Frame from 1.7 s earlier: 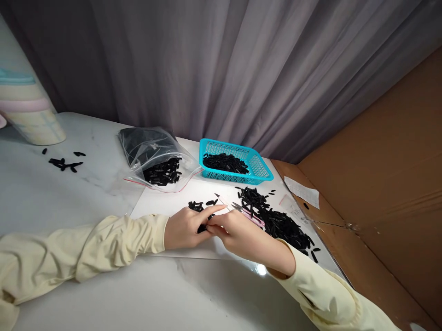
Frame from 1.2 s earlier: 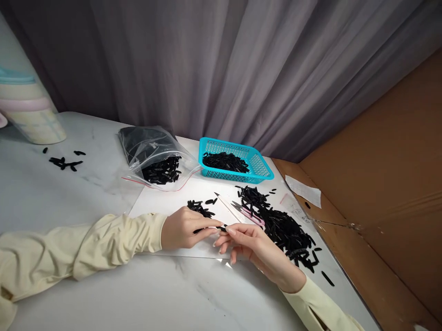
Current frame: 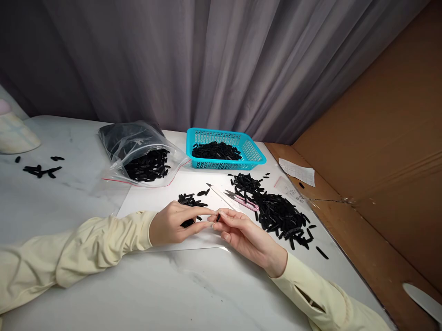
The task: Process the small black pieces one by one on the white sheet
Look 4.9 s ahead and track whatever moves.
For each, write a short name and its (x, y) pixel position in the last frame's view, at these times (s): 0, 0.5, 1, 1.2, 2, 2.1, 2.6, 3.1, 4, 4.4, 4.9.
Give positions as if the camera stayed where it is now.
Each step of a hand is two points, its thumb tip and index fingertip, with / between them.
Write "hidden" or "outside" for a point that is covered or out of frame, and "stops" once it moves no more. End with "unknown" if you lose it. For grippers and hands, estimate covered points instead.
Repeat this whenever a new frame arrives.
small black oblong piece: (218, 218) (214, 217) (213, 217) (214, 216) (214, 217) (214, 217) (213, 217) (213, 217) (212, 217) (230, 176) hidden
handful of small black pieces: (188, 222) (188, 223) (188, 221) (188, 221) (187, 222) (187, 222) (186, 223) (187, 224) (186, 223) (187, 212) (192, 213)
left hand: (208, 222)/(216, 215) (208, 221)/(217, 212) (208, 219)/(214, 213) (207, 218)/(212, 213) (206, 219)/(212, 214) (206, 219)/(213, 214) (206, 218)/(213, 215) (205, 220)/(214, 216) (206, 219)/(214, 215) (205, 210)/(208, 200) (205, 213)/(208, 198)
right hand: (219, 212)/(217, 219) (218, 223)/(210, 207) (219, 221)/(216, 217) (220, 221)/(214, 214) (221, 219)/(213, 218) (221, 219)/(214, 218) (221, 220)/(214, 217) (219, 221)/(213, 219) (218, 219)/(215, 212) (230, 178)/(231, 175) (208, 195)/(206, 200)

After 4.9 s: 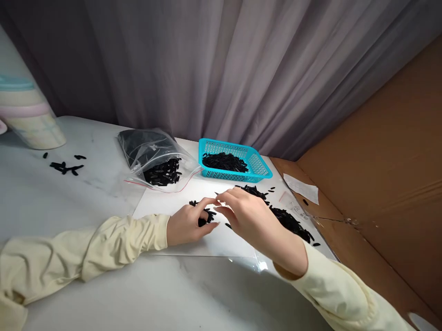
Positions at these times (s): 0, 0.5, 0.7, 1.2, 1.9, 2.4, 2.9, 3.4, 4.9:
small black oblong piece: hidden hidden hidden (225, 228) (223, 227) (223, 226) (223, 226) (223, 228) (220, 185)
handful of small black pieces: (202, 221) (203, 220) (205, 222) (202, 231) (202, 231) (201, 229) (200, 230) (200, 233) (205, 228)
left hand: (215, 222)/(218, 207) (206, 224)/(215, 209) (209, 225)/(219, 209) (220, 232)/(225, 226) (219, 230)/(227, 226) (220, 229)/(226, 223) (219, 229)/(228, 226) (216, 230)/(230, 227) (211, 227)/(224, 204)
right hand: (219, 204)/(218, 209) (210, 222)/(204, 229) (213, 221)/(207, 232) (229, 229)/(232, 239) (230, 229)/(229, 235) (230, 230)/(228, 234) (228, 231)/(227, 232) (227, 231)/(226, 232) (218, 230)/(214, 238)

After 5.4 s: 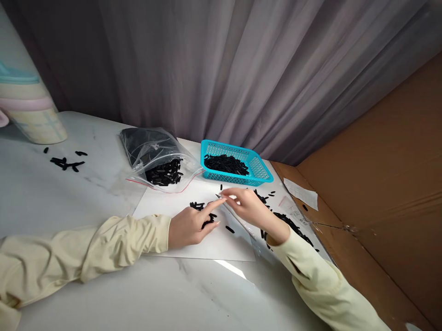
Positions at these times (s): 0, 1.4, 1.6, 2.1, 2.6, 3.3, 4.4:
small black oblong piece: hidden (211, 228) (226, 231) (229, 229) (230, 232) (222, 236) (224, 231)
handful of small black pieces: (207, 223) (205, 229) (201, 235) stops
left hand: (217, 222)/(225, 202) (211, 228)/(226, 203) (216, 234)/(229, 219) (217, 235)/(224, 228) (215, 236)/(227, 236) (218, 237)/(227, 234) (215, 230)/(229, 228)
right hand: (224, 198)/(216, 198) (220, 232)/(211, 232) (233, 233)/(221, 231) (231, 235)/(223, 235) (234, 227)/(226, 229) (227, 241)/(221, 216) (231, 234)/(227, 209)

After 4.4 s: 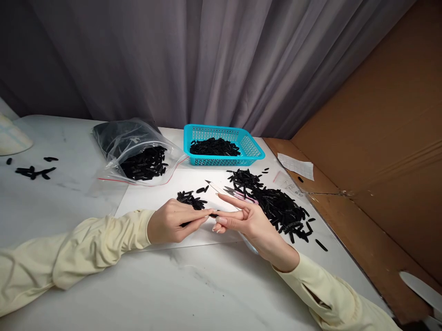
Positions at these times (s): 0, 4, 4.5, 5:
handful of small black pieces: (185, 224) (180, 216) (173, 198) (173, 199)
left hand: (203, 217)/(217, 212) (203, 196)/(209, 200) (197, 182)/(170, 196) (192, 182)/(171, 192)

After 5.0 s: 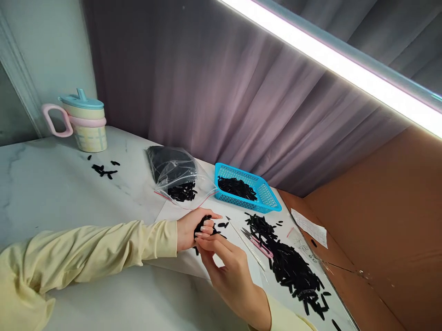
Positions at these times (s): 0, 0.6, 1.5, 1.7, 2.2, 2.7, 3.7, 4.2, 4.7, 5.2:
small black oblong piece: hidden hidden hidden hidden hidden (239, 248) (233, 256) stops
handful of small black pieces: (202, 226) (202, 230) (204, 237) (205, 238) (203, 236) (205, 235) (205, 256) stops
left hand: (220, 216)/(204, 220) (221, 216)/(202, 223) (219, 229)/(213, 231) (216, 231)/(216, 233) (215, 231)/(217, 236) (219, 228)/(218, 237) (223, 258)/(233, 255) (223, 259)/(234, 258) (221, 257)/(231, 256) (221, 257)/(235, 255)
right hand: (204, 246)/(195, 247) (200, 248)/(196, 247) (217, 243)/(203, 223) (228, 237)/(211, 222) (242, 235)/(234, 233) (240, 242)/(233, 237) (236, 263)/(235, 262) (237, 264)/(234, 261) (242, 263)/(234, 266) (241, 264)/(233, 263)

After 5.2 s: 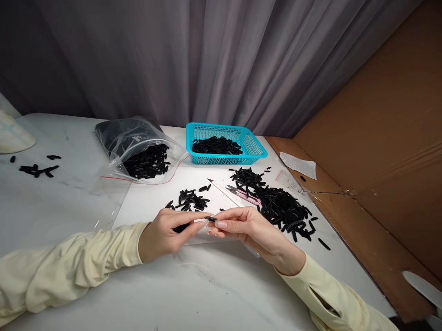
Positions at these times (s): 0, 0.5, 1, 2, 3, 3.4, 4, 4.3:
small black oblong piece: (211, 219) (212, 222) (212, 221) (212, 226) (215, 216) (221, 217) (213, 220) (210, 220)
handful of small black pieces: (181, 228) (181, 233) (180, 232) (179, 238) (178, 228) (183, 234) (179, 239) (180, 239)
left hand: (201, 222)/(216, 216) (202, 225)/(218, 217) (201, 224)/(215, 216) (199, 228)/(220, 215) (197, 220)/(213, 202) (206, 212)/(216, 216) (211, 220)/(190, 243) (213, 222)/(184, 243)
right hand: (219, 224)/(212, 224) (217, 229)/(211, 224) (218, 227)/(210, 227) (216, 229)/(211, 234) (215, 224)/(209, 207) (219, 219)/(226, 222) (213, 225)/(210, 219) (213, 222)/(202, 218)

